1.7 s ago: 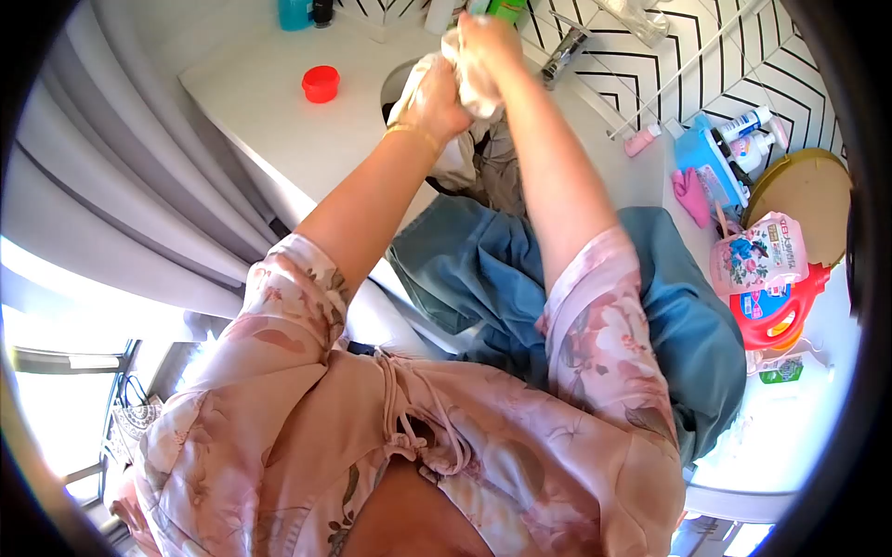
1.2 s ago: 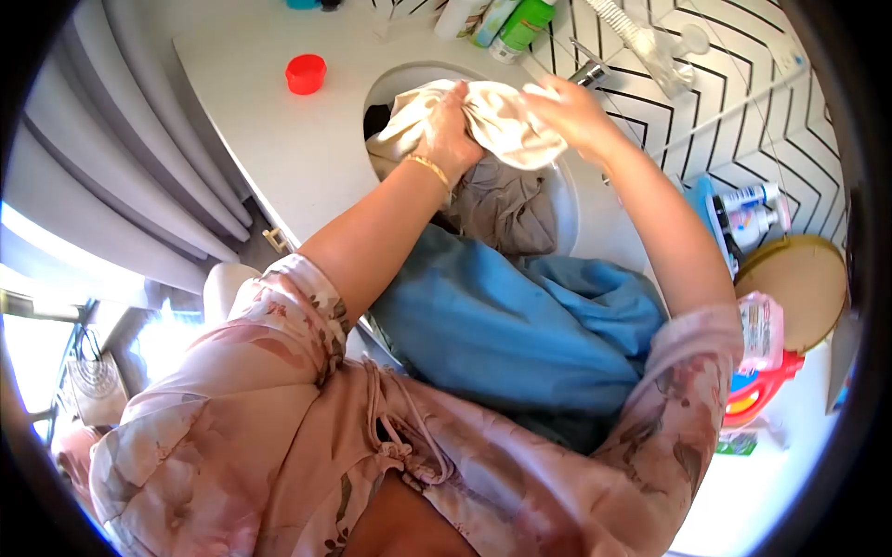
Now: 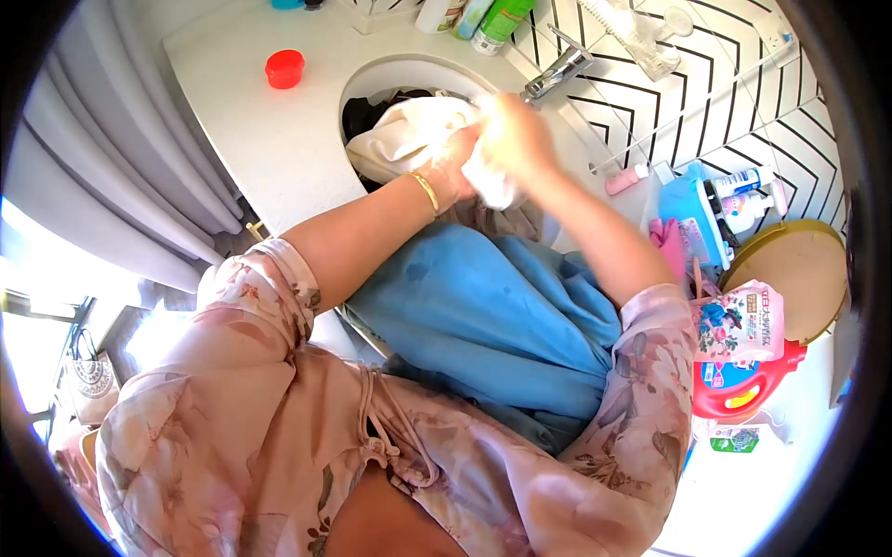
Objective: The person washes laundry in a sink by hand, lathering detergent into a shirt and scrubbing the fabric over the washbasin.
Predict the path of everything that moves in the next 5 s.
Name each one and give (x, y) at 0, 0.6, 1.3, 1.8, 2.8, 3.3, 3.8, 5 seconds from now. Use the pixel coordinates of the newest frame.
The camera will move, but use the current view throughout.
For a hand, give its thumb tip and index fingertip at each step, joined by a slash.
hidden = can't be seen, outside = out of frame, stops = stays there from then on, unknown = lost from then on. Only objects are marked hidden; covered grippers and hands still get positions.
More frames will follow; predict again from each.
cream white shirt: (425, 136) (477, 140) (472, 148) (469, 151) (446, 136) (431, 148) (476, 136) (499, 120)
left hand: (489, 122)/(511, 122) (484, 108)/(520, 120) (503, 130)/(525, 132) (504, 129)/(527, 134) (489, 119)/(509, 124) (496, 147)/(487, 148) (497, 114)/(526, 117) (463, 74)/(485, 79)
right hand: (484, 116)/(490, 111) (532, 129)/(528, 123) (514, 112)/(516, 122) (506, 120)/(513, 124) (462, 139)/(470, 127) (479, 125)/(482, 121) (527, 86)/(523, 103) (556, 84)/(543, 83)

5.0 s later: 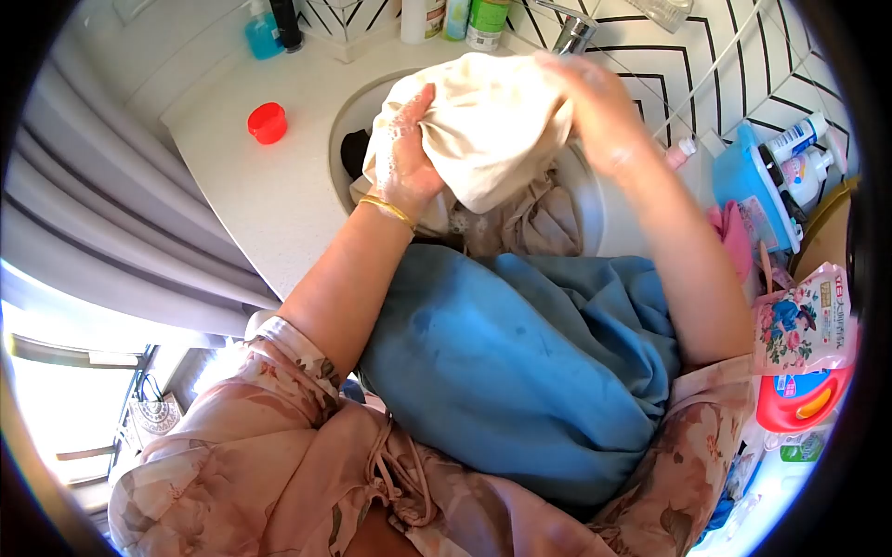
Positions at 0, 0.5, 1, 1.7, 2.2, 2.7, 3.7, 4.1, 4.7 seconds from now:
cream white shirt: (485, 128) (418, 163) (487, 171) (523, 131) (538, 113) (506, 151) (486, 154) (517, 147) (563, 105)
left hand: (429, 84)/(463, 81) (472, 122)/(501, 122) (450, 85)/(511, 101) (406, 77)/(469, 83) (427, 85)/(440, 77) (464, 116)/(488, 102) (394, 98)/(424, 83) (478, 131)/(506, 134) (458, 102)/(548, 128)
right hand: (537, 64)/(526, 66) (436, 190)/(438, 173) (528, 139)/(499, 120) (602, 48)/(579, 55) (645, 36)/(610, 46) (539, 137)/(531, 130) (534, 173)/(522, 134) (554, 110)/(544, 71) (608, 23)/(564, 19)

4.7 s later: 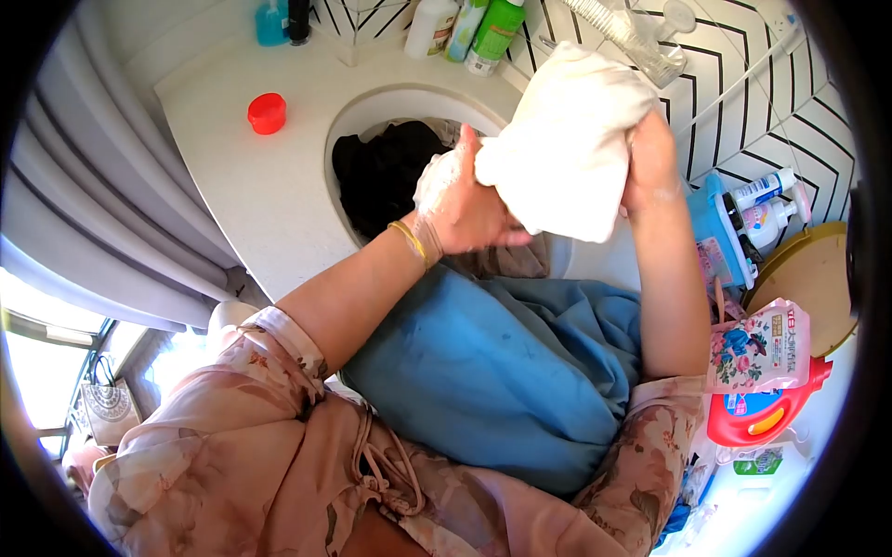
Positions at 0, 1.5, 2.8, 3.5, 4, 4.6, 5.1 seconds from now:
cream white shirt: (560, 146) (403, 172) (454, 167) (486, 171) (480, 173) (459, 187) (473, 184)
left hand: (466, 128)/(539, 162) (392, 198)/(402, 159) (426, 136)/(454, 124) (458, 134)/(490, 126) (445, 146)/(467, 142) (450, 147)/(464, 144) (473, 144)/(498, 145)
right hand: (615, 86)/(578, 74) (406, 187)/(413, 160) (405, 68)/(417, 117) (525, 157)/(531, 115) (506, 157)/(516, 114) (465, 142)/(467, 141) (484, 124)/(492, 123)

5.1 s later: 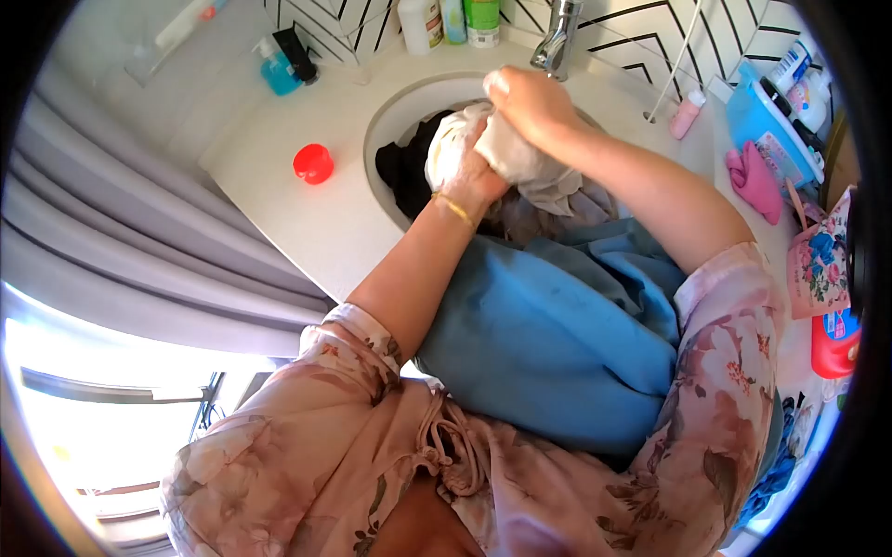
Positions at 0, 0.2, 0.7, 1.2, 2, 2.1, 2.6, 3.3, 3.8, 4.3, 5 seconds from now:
cream white shirt: (502, 150) (485, 142) (505, 162) (511, 174) (520, 184) (515, 157) (496, 152) (465, 150) (480, 143) (501, 188) (485, 142)
left hand: (486, 113)/(511, 105) (459, 119)/(479, 109) (461, 99)/(479, 94) (460, 104)/(478, 102) (485, 111)/(509, 108) (457, 131)/(474, 126) (437, 89)/(470, 85) (437, 116)/(460, 105) (447, 128)/(467, 123) (467, 115)/(489, 109) (445, 127)/(456, 125)
right hand: (488, 90)/(498, 86) (441, 175)/(451, 168) (536, 157)/(522, 127) (506, 113)/(496, 92) (486, 103)/(496, 111) (450, 148)/(458, 139) (518, 141)/(503, 110) (459, 138)/(452, 118) (438, 168)/(440, 143) (471, 132)/(474, 120) (453, 146)/(458, 127)

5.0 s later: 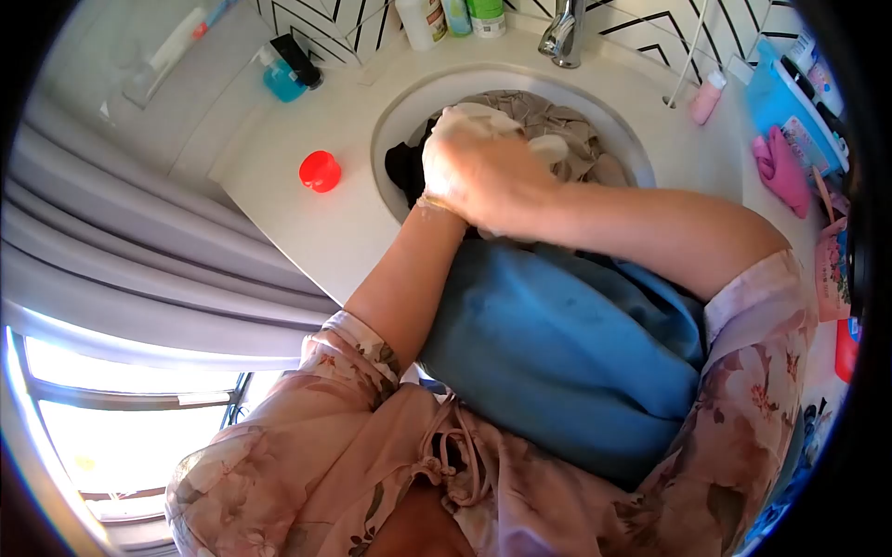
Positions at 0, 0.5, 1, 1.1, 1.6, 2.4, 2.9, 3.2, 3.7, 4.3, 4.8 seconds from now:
cream white shirt: (495, 139) (485, 169) (510, 172) (511, 152) (525, 137) (446, 142) (493, 166) (495, 164) (509, 154) (483, 136) (508, 122)
left hand: (452, 124)/(464, 123) (472, 123)/(490, 124) (458, 92)/(492, 87) (438, 78)/(501, 74) (433, 97)/(458, 80) (456, 109)/(475, 98) (463, 118)/(484, 109) (441, 90)/(471, 98) (433, 87)/(491, 85) (417, 97)/(443, 79) (430, 89)/(453, 73)
right hand: (460, 146)/(464, 126) (453, 153)/(454, 131) (474, 81)/(478, 68) (495, 46)/(503, 39) (562, 86)/(534, 39) (464, 194)/(433, 159) (471, 147)/(475, 125) (525, 195)/(536, 187) (479, 103)/(473, 103) (527, 105)/(516, 111) (524, 19)/(517, 27)

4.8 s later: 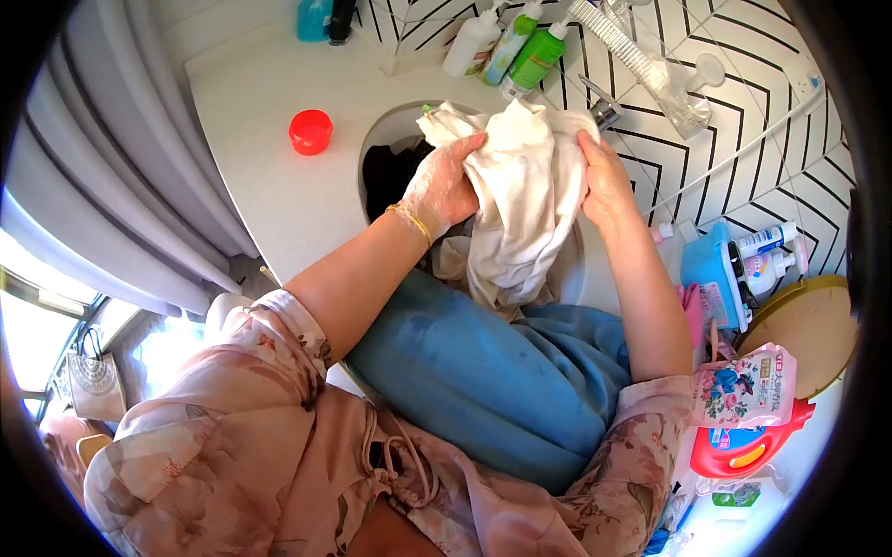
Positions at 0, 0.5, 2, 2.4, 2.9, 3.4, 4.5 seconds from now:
cream white shirt: (519, 195) (494, 228) (465, 248) (474, 217) (489, 232) (502, 219) (490, 231)
left hand: (483, 134)/(502, 131) (499, 176)/(515, 182) (487, 206)/(492, 182) (457, 154)/(478, 149) (489, 152)/(519, 157) (500, 161)/(524, 171) (486, 150)/(516, 156)
right hand: (582, 129)/(567, 127) (493, 153)/(504, 139) (324, 149)/(321, 144) (395, 122)/(408, 130) (482, 176)/(496, 140) (535, 147)/(499, 165) (497, 140)/(504, 140)

